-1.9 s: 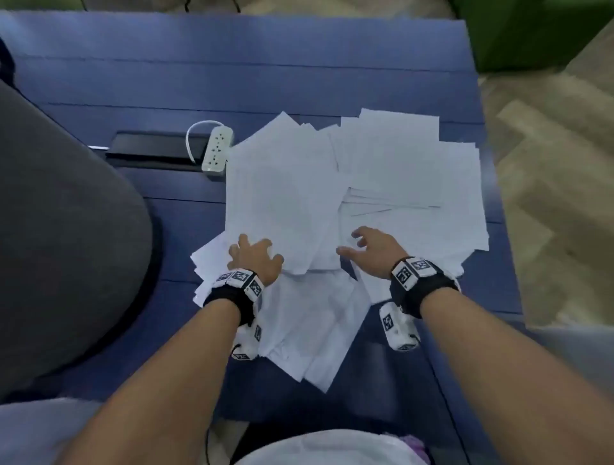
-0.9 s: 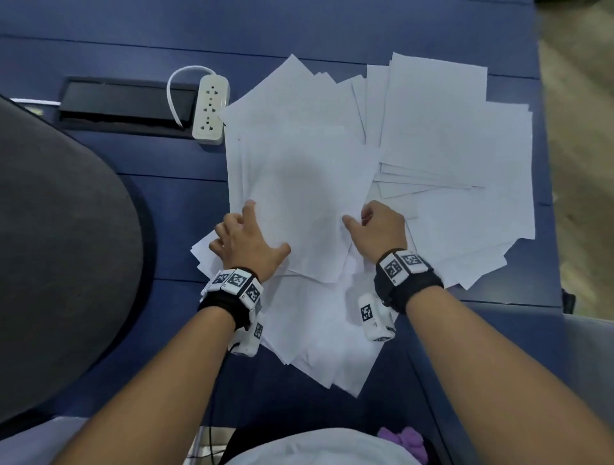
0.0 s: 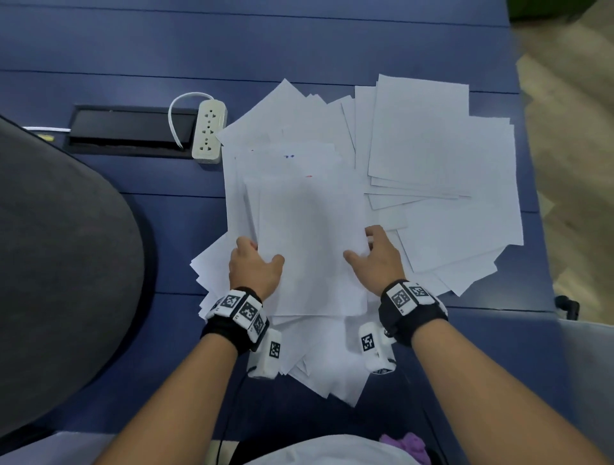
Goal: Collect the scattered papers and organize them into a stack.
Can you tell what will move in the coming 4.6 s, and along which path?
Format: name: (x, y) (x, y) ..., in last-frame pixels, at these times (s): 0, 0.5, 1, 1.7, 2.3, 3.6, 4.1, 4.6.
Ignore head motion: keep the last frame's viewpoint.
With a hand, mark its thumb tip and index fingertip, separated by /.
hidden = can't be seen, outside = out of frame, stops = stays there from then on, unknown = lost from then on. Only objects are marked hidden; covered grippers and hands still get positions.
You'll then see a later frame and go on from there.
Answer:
white paper sheets with blue mark: (309, 242) (298, 240) (307, 251) (420, 274) (460, 337) (484, 357) (510, 334) (510, 334)
left hand: (278, 255)/(256, 248) (278, 244)/(242, 238) (277, 259)/(259, 238) (379, 270)/(358, 231) (434, 309)/(424, 301) (386, 248)/(376, 264) (268, 221)/(245, 213) (261, 224)/(235, 220)
right hand: (347, 252)/(359, 241) (333, 258)/(354, 249) (342, 259)/(347, 249) (465, 305)/(464, 282) (520, 312)/(522, 319) (507, 273)/(528, 256) (337, 219)/(354, 204) (307, 218)/(332, 211)

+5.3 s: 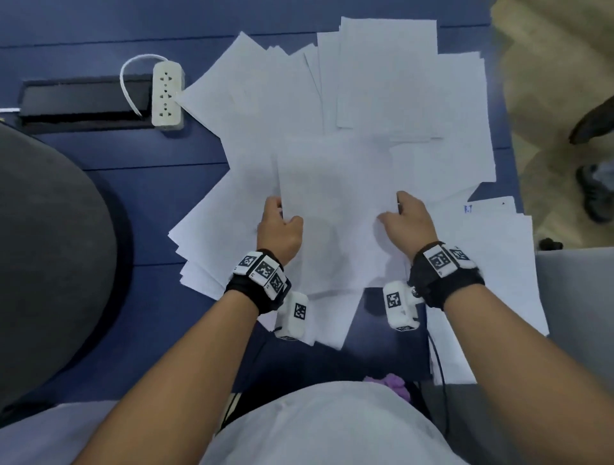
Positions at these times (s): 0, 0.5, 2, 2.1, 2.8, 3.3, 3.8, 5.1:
thin bunch of white sheets: (338, 216) (485, 301) (495, 282) (495, 282) (495, 282) hidden hidden hidden
small bunch of white sheets: (388, 79) (388, 79) (387, 84) (389, 83) (361, 225) (447, 260) (477, 295) (489, 298)
left hand: (295, 217)/(292, 207) (428, 290)/(427, 292) (336, 141)/(333, 134) (342, 140)/(337, 137) (320, 251)/(323, 226) (405, 285)/(416, 252) (441, 287)/(418, 271) (473, 269)/(438, 258)
right hand: (385, 216)/(393, 218) (530, 290)/(526, 284) (414, 130)/(422, 132) (420, 132)/(432, 134) (397, 234)/(410, 244) (494, 272)/(490, 259) (517, 295)/(527, 290) (517, 270)/(535, 265)

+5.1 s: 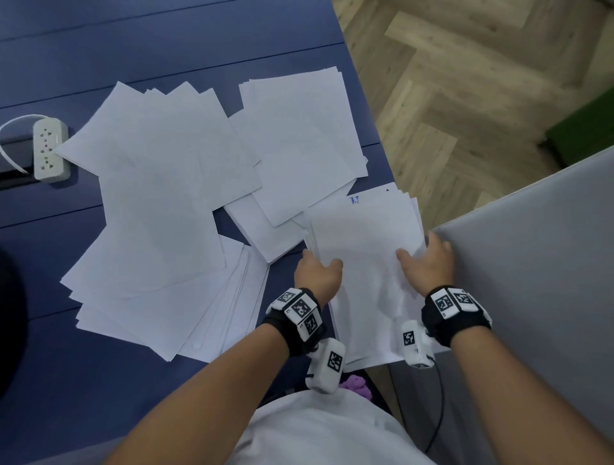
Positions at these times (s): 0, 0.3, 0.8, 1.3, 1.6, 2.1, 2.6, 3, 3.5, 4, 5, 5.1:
small bunch of white sheets: (372, 283) (370, 285) (375, 290) (387, 289) (378, 291) (385, 285) stops
loose bunch of white sheets: (168, 192) (168, 192) (168, 192) (168, 192) (168, 192) (186, 197) (197, 217) (206, 182) (203, 186) (203, 165) (279, 190) (281, 192)
left hand: (341, 258)/(324, 255) (335, 265)/(313, 258) (345, 269)/(321, 259) (346, 277)/(327, 269) (302, 251)/(295, 259) (134, 237)/(104, 225) (133, 241)/(121, 232) (144, 201)/(141, 203) (158, 188)/(125, 176) (146, 192)/(121, 182) (205, 208)/(198, 192) (220, 208)/(210, 192)
right hand: (396, 252)/(416, 244) (391, 253)/(414, 245) (389, 258)/(412, 249) (415, 246)/(424, 235) (408, 248)/(429, 231) (218, 222)/(232, 210) (196, 216)/(209, 216) (217, 172)/(225, 176) (205, 166)/(234, 134) (215, 166)/(223, 153) (297, 201)/(305, 199) (305, 210)/(309, 200)

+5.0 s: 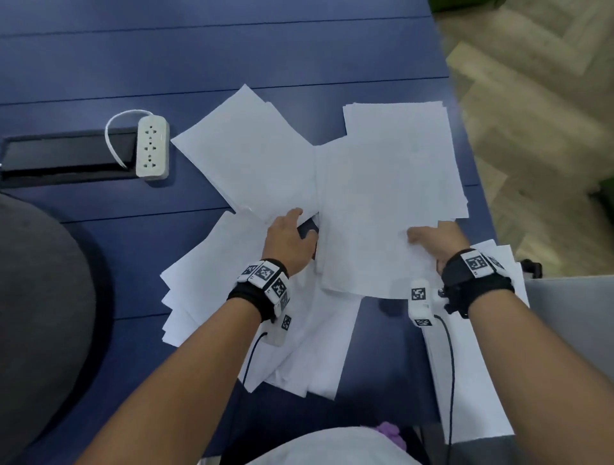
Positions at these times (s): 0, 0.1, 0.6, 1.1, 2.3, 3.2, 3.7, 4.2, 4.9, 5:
loose bunch of white sheets: (376, 219) (383, 223) (396, 238) (435, 231) (499, 358) (491, 379) stops
thick bunch of white sheets: (254, 302) (254, 302) (254, 302) (254, 302) (254, 302) (234, 333) (245, 350) (282, 355) (287, 351) (287, 346)
left hand: (313, 231)/(301, 211) (327, 233)/(311, 213) (345, 241)/(344, 228) (354, 240)/(355, 223) (422, 322)/(415, 323) (217, 342)/(196, 332) (221, 344)/(166, 336) (264, 342)/(203, 326) (267, 346)/(220, 340) (268, 341)/(220, 331)
right hand: (408, 238)/(411, 235) (412, 248)/(413, 236) (412, 266)/(415, 247) (432, 254)/(439, 248) (509, 335)/(550, 299) (263, 306)/(294, 270) (289, 334)/(304, 300) (326, 340)/(337, 330) (327, 347)/(340, 346) (325, 345)/(337, 346)

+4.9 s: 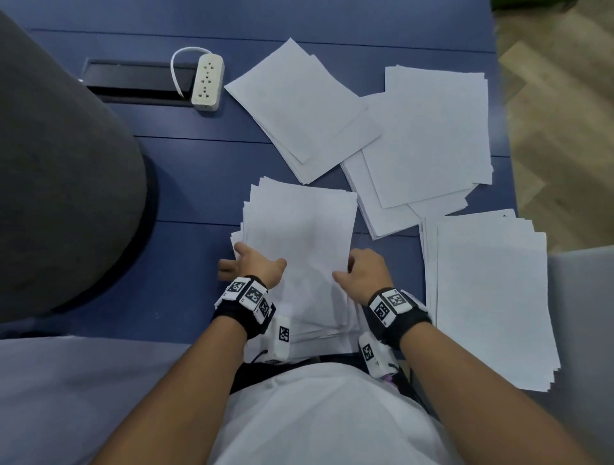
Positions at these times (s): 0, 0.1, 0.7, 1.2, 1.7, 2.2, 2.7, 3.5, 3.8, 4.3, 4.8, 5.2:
thick bunch of white sheets: (299, 264) (300, 260) (294, 251) (328, 231) (488, 283) (474, 289) (470, 290) (493, 278) stops
uneven bunch of white sheets: (302, 111) (302, 111) (302, 111) (302, 111) (302, 111) (302, 111) (302, 111) (299, 105) (297, 104) (296, 138) (299, 191) (300, 204)
left hand: (281, 262)/(241, 251) (282, 259)/(242, 244) (251, 250)/(260, 236) (278, 238)/(293, 206) (444, 282)/(452, 238) (443, 268)/(438, 262) (429, 231)/(413, 236) (297, 139)/(279, 119) (300, 153)/(294, 143) (278, 179)/(280, 179) (268, 187)/(254, 178) (281, 210)/(254, 184)
right hand: (335, 273)/(347, 272) (333, 271)/(344, 271) (325, 267)/(340, 267) (360, 245)/(361, 230) (536, 290)/(534, 267) (532, 272)/(530, 279) (514, 244)/(541, 226) (355, 125)/(374, 118) (342, 115)/(362, 108) (328, 125)/(345, 136) (345, 210)/(344, 195) (336, 221)/(347, 207)

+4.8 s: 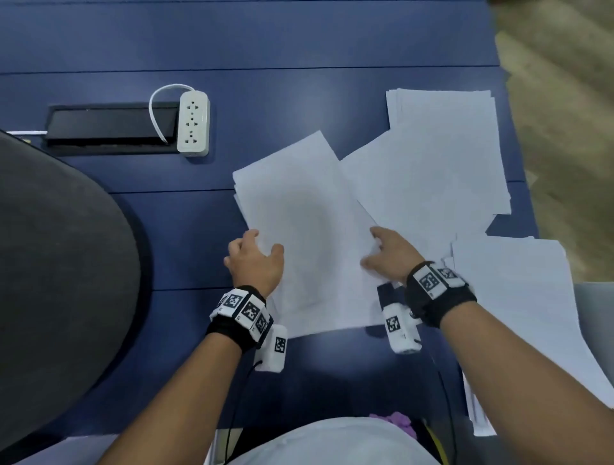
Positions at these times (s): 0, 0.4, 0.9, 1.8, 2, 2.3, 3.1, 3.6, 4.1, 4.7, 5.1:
uneven bunch of white sheets: (309, 240) (313, 255) (301, 221) (277, 254) (285, 269) (304, 300) (391, 319) (568, 344) (590, 348) (575, 312) (575, 312)
fanned pile of white sheets: (434, 177) (434, 177) (434, 177) (434, 177) (434, 177) (434, 177) (434, 177) (434, 177) (434, 177) (414, 183) (404, 189)
left hand: (277, 244)/(259, 232) (293, 268)/(260, 240) (271, 229)/(237, 214) (263, 263)/(230, 243) (265, 261)/(220, 245) (284, 286)/(248, 283) (359, 302)/(348, 256) (471, 303)/(488, 291) (413, 251)/(403, 264) (381, 201)/(341, 189) (360, 208)/(314, 195)
right hand: (364, 262)/(359, 243) (354, 274)/(363, 254) (345, 211)/(350, 200) (305, 247)/(332, 218) (310, 265)/(334, 244) (334, 292)/(355, 267) (389, 283)/(389, 265) (566, 308)/(569, 281) (515, 268)/(530, 247) (408, 205)/(433, 186) (373, 223)/(396, 200)

